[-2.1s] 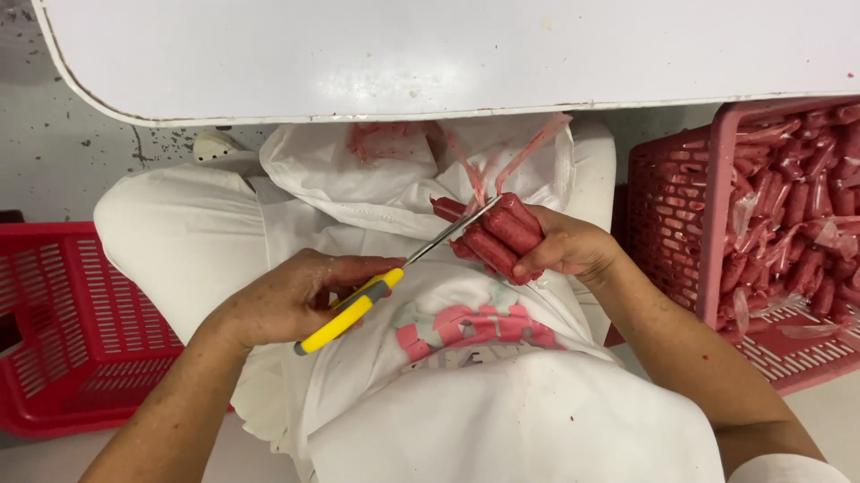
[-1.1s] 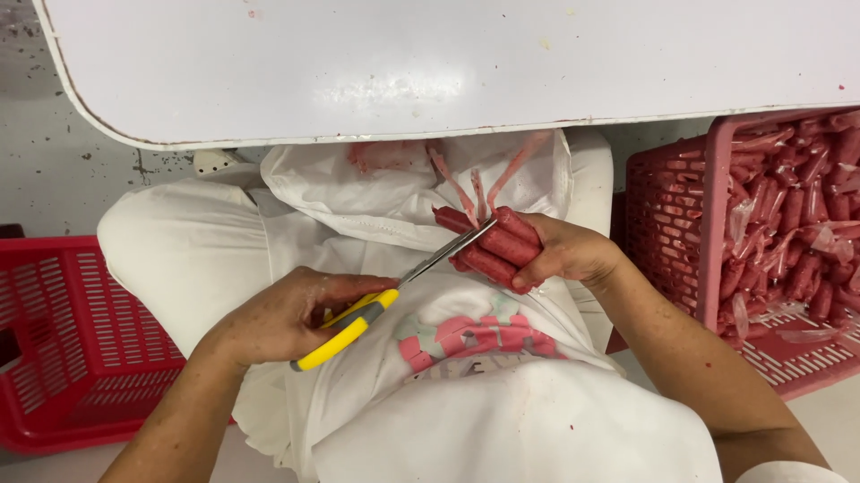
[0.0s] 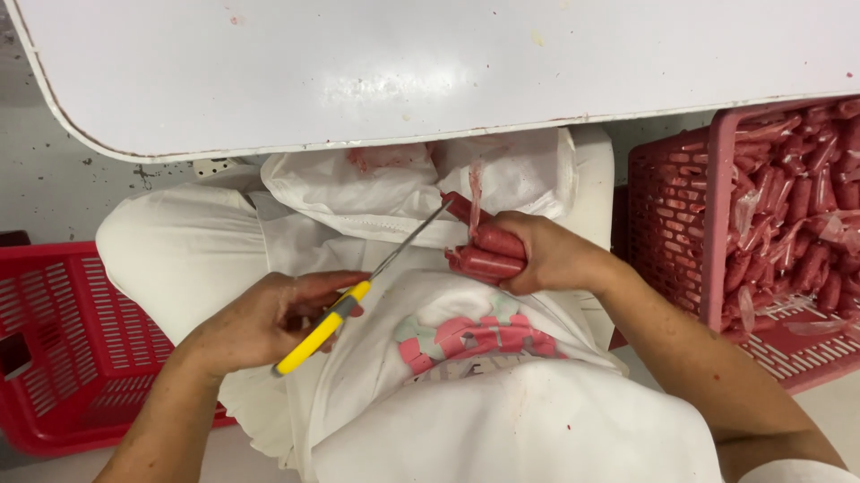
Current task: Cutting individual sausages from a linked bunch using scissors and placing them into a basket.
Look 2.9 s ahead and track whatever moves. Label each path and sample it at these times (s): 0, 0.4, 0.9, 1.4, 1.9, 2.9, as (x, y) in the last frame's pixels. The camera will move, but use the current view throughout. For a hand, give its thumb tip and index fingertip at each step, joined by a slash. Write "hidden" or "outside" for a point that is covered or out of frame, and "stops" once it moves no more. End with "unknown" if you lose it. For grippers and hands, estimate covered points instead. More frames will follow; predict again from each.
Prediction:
yellow-handled scissors: (352, 297) (371, 316) (363, 325) (356, 314) (371, 308) (358, 313)
bunch of red sausages: (486, 246) (507, 263) (507, 268) (491, 265) (486, 259) (487, 243)
left hand: (334, 342)/(369, 277) (349, 351)/(387, 302) (328, 359)/(373, 314) (324, 351)/(367, 300) (346, 346)/(384, 296) (340, 348)/(369, 294)
right hand: (509, 298)/(483, 248) (531, 322)/(494, 270) (534, 321)/(495, 265) (520, 322)/(464, 262) (519, 314)/(452, 250) (530, 275)/(440, 226)

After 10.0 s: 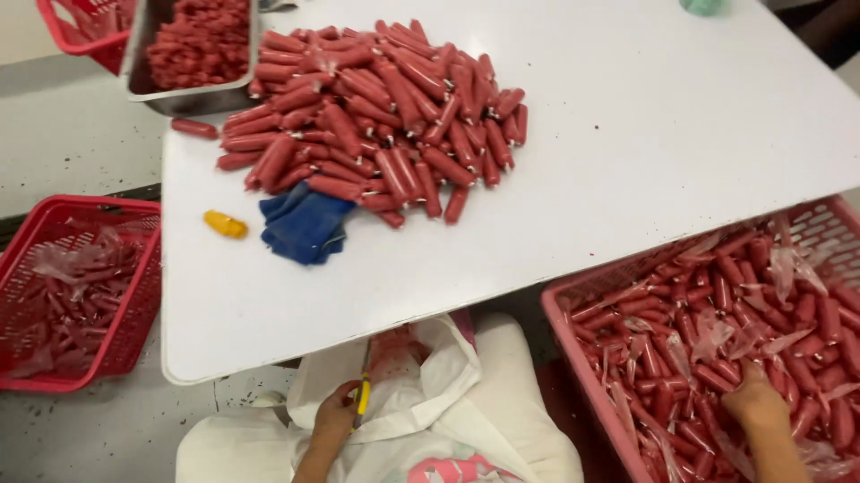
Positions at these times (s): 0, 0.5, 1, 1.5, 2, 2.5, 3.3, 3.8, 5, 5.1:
yellow-handled scissors: (364, 393) (363, 428) (358, 408) (311, 420) (275, 476) outside (316, 480) (309, 452) (302, 460) (313, 451)
bunch of red sausages: hidden hidden hidden (804, 445) (408, 400) (389, 386) (392, 389) (391, 396) (394, 401) (394, 403)
left hand: (360, 401)/(364, 385) (348, 441)/(363, 412) (361, 419)/(357, 401) (309, 443)/(304, 407) outside/(270, 468) outside/(311, 475) outside/(319, 467) outside/(318, 436) outside/(319, 444) outside/(329, 436)
right hand: (730, 399)/(744, 357) (716, 381)/(723, 387) (684, 401)/(679, 355) (748, 394)/(745, 371) (398, 426)/(393, 392) (384, 406)/(378, 391) (387, 413)/(382, 398) (381, 422)/(381, 400) (397, 433)/(385, 412) (398, 431)/(387, 412)

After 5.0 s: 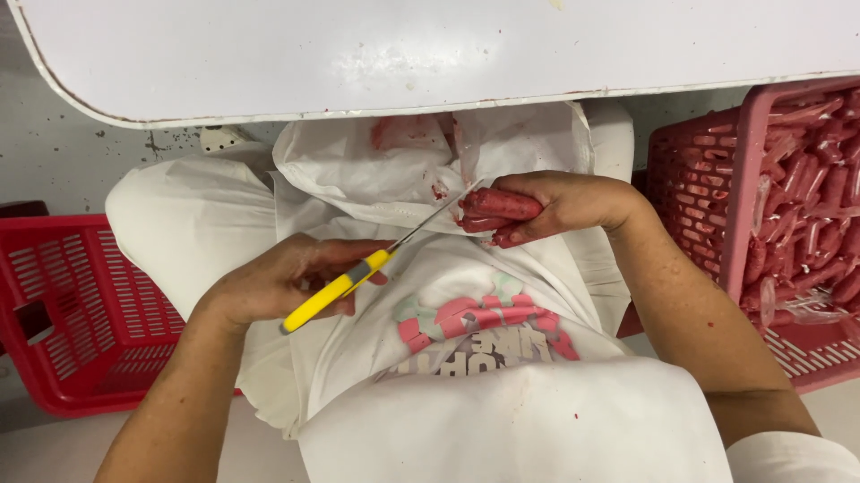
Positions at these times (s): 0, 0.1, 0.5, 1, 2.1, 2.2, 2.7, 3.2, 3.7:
yellow-handled scissors: (368, 264) (382, 254) (360, 279) (368, 268) (370, 188) (366, 182) (382, 181) (379, 168) (349, 162)
bunch of red sausages: (499, 209) (497, 210) (527, 188) (523, 188) hidden hidden hidden hidden hidden
left hand: (351, 310)/(389, 247) (365, 297)/(401, 238) (344, 323)/(374, 263) (354, 310)/(383, 256) (378, 218)/(367, 176) (371, 207)/(362, 164) (383, 205)/(376, 163) (386, 182)/(379, 163) (358, 153)/(361, 188)
right hand: (504, 253)/(479, 219) (503, 250)/(481, 218) (514, 229)/(494, 184) (511, 230)/(499, 188) unknown

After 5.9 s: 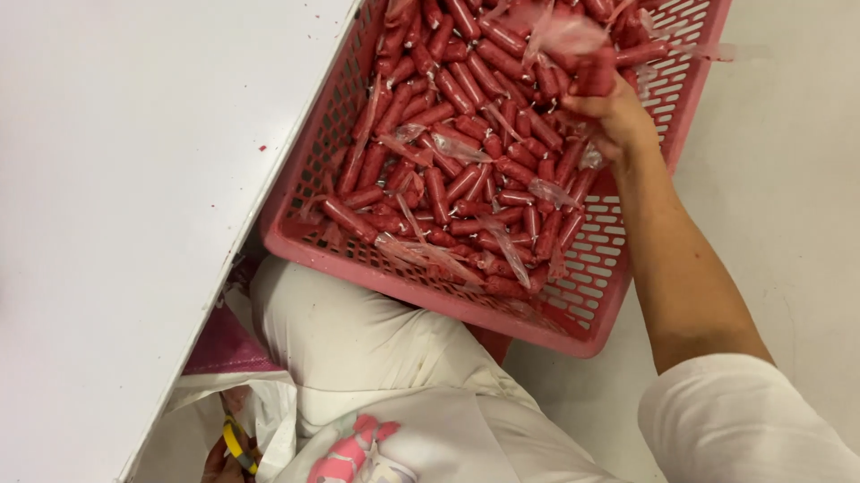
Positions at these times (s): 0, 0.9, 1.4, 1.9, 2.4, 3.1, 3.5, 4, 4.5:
yellow-handled scissors: (234, 437) (238, 432) (239, 432) (244, 427) (241, 430) (241, 424) (240, 424) (237, 431) outside
bunch of red sausages: (580, 60) (560, 81) (496, 48) (449, 143) (488, 158) (421, 189) (445, 163) (414, 184) (482, 189)
left hand: (241, 440)/(232, 430) (244, 440)/(236, 428) (245, 450)/(236, 429) (245, 443)/(240, 426) (247, 444)/(238, 428) (247, 437)/(238, 425) (246, 444)/(238, 425) (240, 449)/(232, 429) outside
right hand: (565, 107)/(581, 75) (529, 112)/(556, 59) (462, 103)/(471, 65) (463, 163)/(453, 139) (486, 186)/(486, 164) (403, 197)/(426, 177) (456, 202)/(447, 112) (446, 237)/(409, 162) (486, 226)/(483, 154)

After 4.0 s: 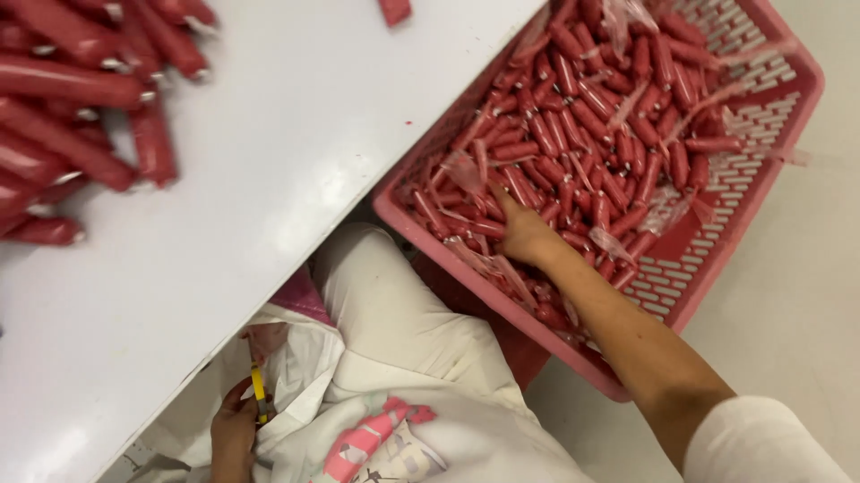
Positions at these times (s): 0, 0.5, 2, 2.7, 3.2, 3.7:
yellow-handled scissors: (258, 382) (198, 427) outside outside outside outside
bunch of red sausages: (492, 199) (556, 214) (204, 470) (272, 409) (256, 409) (258, 417)
left hand: (256, 400)/(254, 379) (209, 458)/(193, 423) outside outside outside outside
right hand: (508, 252)/(492, 180) (552, 247)/(565, 184) outside/(196, 469) (288, 442)/(238, 364) (276, 452)/(222, 356) (297, 422)/(214, 378)

